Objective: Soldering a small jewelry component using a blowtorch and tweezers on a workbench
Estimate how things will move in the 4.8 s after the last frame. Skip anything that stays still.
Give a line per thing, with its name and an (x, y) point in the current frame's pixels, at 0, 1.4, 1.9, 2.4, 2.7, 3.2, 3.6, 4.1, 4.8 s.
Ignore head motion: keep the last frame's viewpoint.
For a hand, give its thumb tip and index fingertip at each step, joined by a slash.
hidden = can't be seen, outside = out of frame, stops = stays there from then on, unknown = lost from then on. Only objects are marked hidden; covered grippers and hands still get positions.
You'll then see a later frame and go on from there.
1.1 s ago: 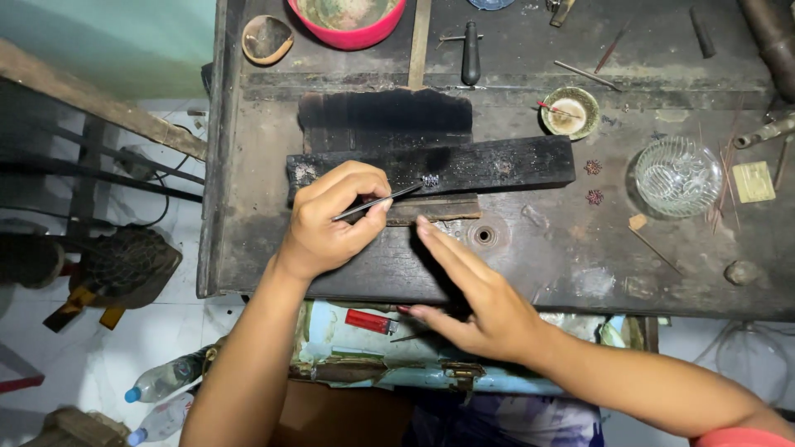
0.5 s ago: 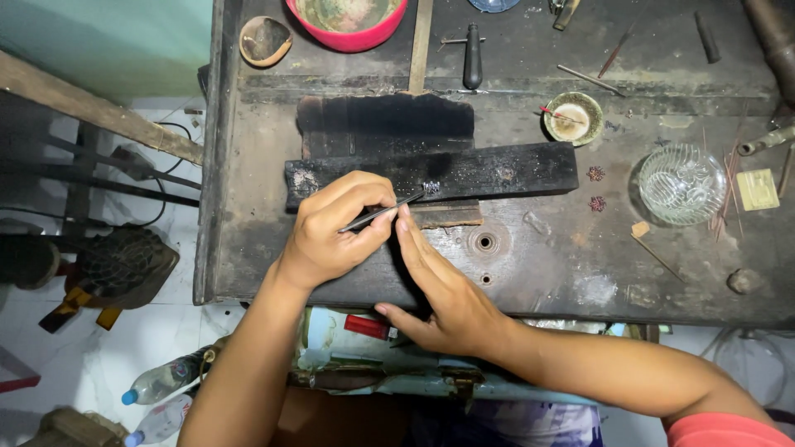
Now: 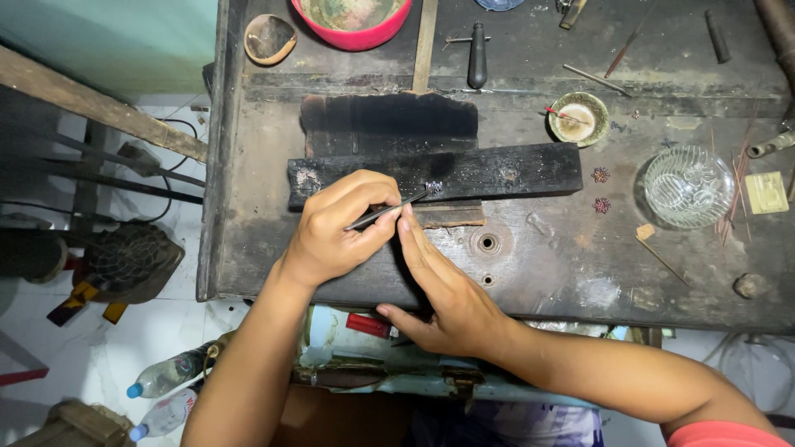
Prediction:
metal tweezers: (385, 211) (382, 248) (399, 269) stops
blowtorch with bent metal neck: hidden hidden hidden hidden hidden (169, 394) (303, 393) (503, 346) (477, 346)
red lighter: (371, 325) (371, 325) (371, 325) (371, 325) (371, 325) (371, 325) (371, 325) (377, 330) (458, 293)
left hand: (397, 208)/(393, 205) (403, 242)/(404, 241) (377, 277)/(373, 271) (159, 193)/(157, 186) (187, 200)/(196, 196) (247, 438)/(257, 431) (344, 425)/(355, 402) (365, 348)/(371, 340) (451, 272)/(474, 307)
right hand: (381, 309)/(403, 223) (386, 330)/(406, 327) (379, 380)/(430, 383) outside outside outside/(310, 442) (366, 440)/(354, 425) (462, 435)/(442, 398) (458, 445)/(487, 396)

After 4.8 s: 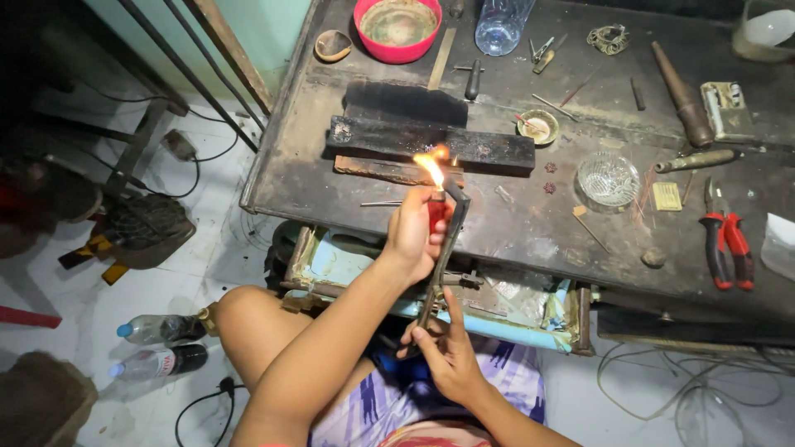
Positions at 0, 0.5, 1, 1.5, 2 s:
metal tweezers: (385, 204) (385, 204) (385, 204) (421, 237) (474, 213)
blowtorch with bent metal neck: (445, 255) (425, 232) (356, 202) (386, 206) (397, 207)
red lighter: (436, 214) (405, 241) (373, 270) hidden hidden
left hand: (434, 190)/(446, 214) (393, 259)/(395, 255) (346, 260)/(341, 237) (373, 255)/(372, 242) (382, 255)/(381, 243)
right hand: (419, 335)/(446, 290) (401, 308)/(427, 256) (383, 230)/(375, 220) (431, 242)/(415, 231) (496, 213)/(504, 202)

